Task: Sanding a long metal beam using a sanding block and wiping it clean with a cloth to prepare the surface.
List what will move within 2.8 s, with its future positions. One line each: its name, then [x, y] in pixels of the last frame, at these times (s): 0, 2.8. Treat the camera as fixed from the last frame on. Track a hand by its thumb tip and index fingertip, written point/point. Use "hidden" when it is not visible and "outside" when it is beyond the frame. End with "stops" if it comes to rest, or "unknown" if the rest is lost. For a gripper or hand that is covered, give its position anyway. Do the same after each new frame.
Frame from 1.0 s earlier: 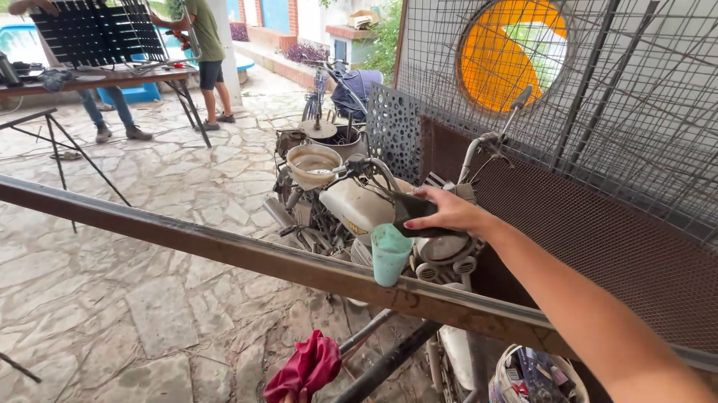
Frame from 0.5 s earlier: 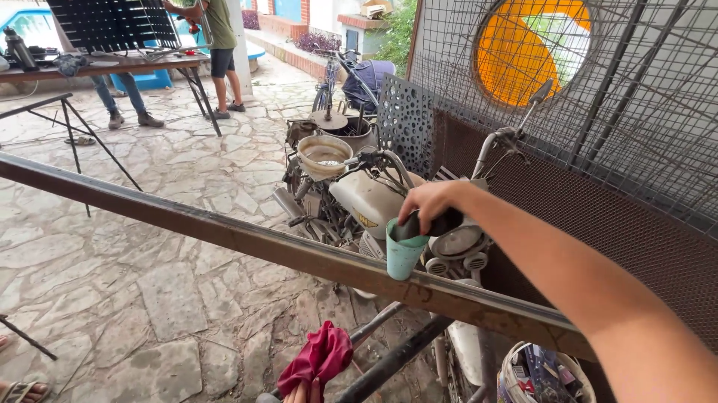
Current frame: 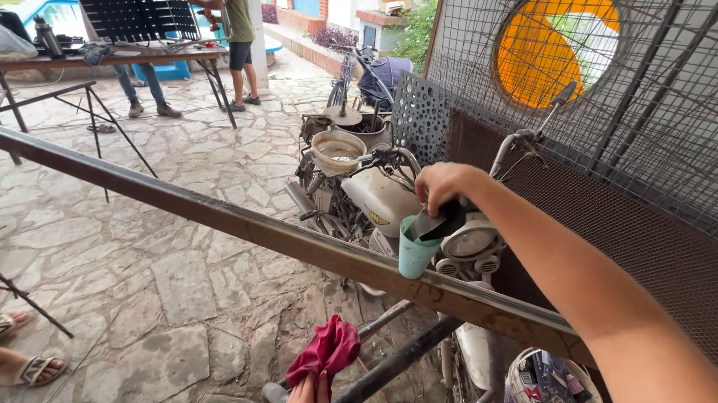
black sanding pad: [440, 222] [463, 295]
left hand: [332, 370]/[324, 368] [341, 327]/[341, 349]
right hand: [433, 215]/[423, 202] [429, 303]/[465, 269]

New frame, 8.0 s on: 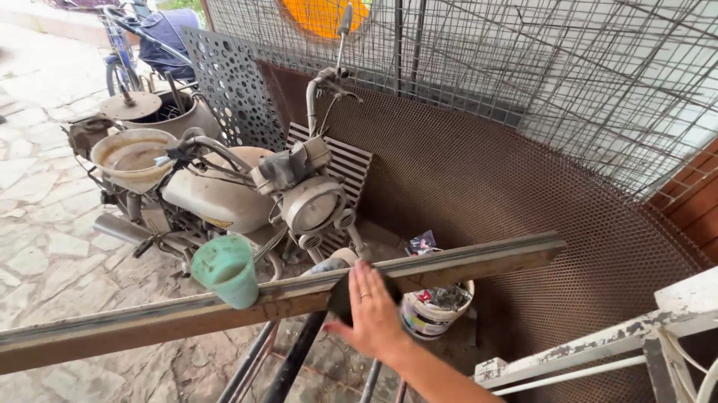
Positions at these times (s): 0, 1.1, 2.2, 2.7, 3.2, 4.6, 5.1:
black sanding pad: [359, 296] [403, 280] [329, 294] [326, 298] [326, 295] [352, 291] [380, 285]
right hand: [331, 313]/[362, 263] [358, 298]/[392, 251] [281, 327]/[310, 265] [283, 338]/[304, 270] [274, 322]/[304, 263] [308, 309]/[335, 258] [339, 298]/[366, 255]

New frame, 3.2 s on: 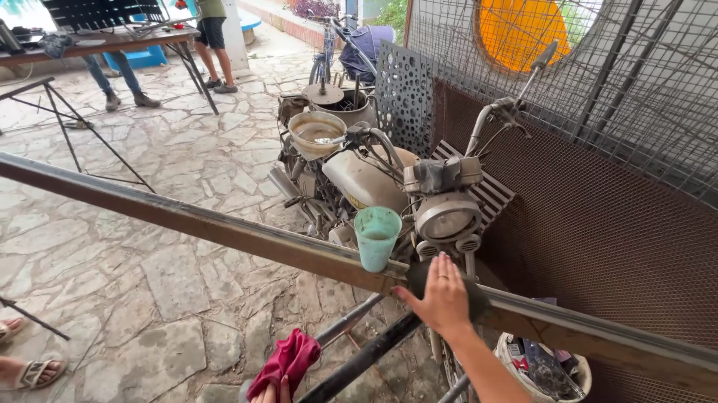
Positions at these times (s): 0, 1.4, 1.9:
black sanding pad: [445, 291] [471, 299] [502, 307]
right hand: [395, 291]/[434, 256] [426, 295]/[464, 264] [457, 299]/[496, 274]

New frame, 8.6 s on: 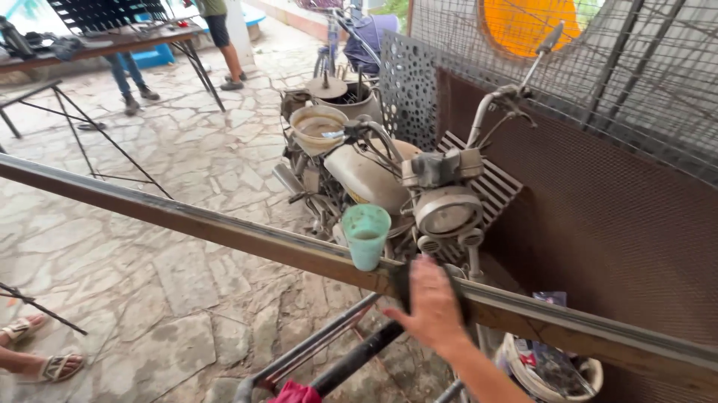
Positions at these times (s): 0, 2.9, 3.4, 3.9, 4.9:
black sanding pad: [426, 291] [447, 287] [443, 288] [448, 285] [470, 294]
right hand: [382, 308]/[414, 260] [402, 275]/[438, 253] [396, 294]/[434, 257] [402, 280]/[437, 254] [427, 265]/[451, 257]

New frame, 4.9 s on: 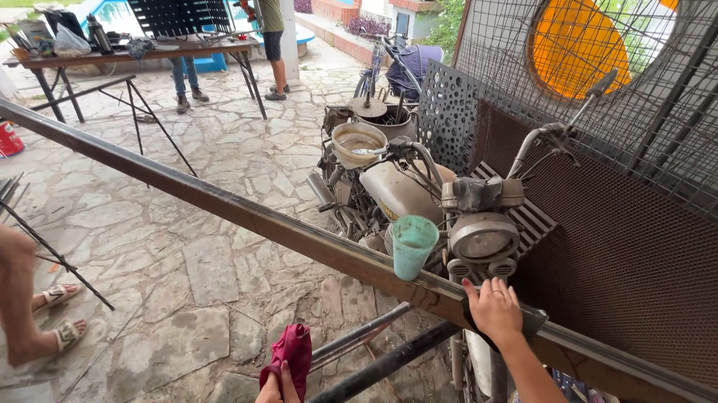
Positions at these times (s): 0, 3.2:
black sanding pad: [505, 318] [643, 363]
right hand: [464, 284]/[487, 280] [572, 310]/[596, 326]

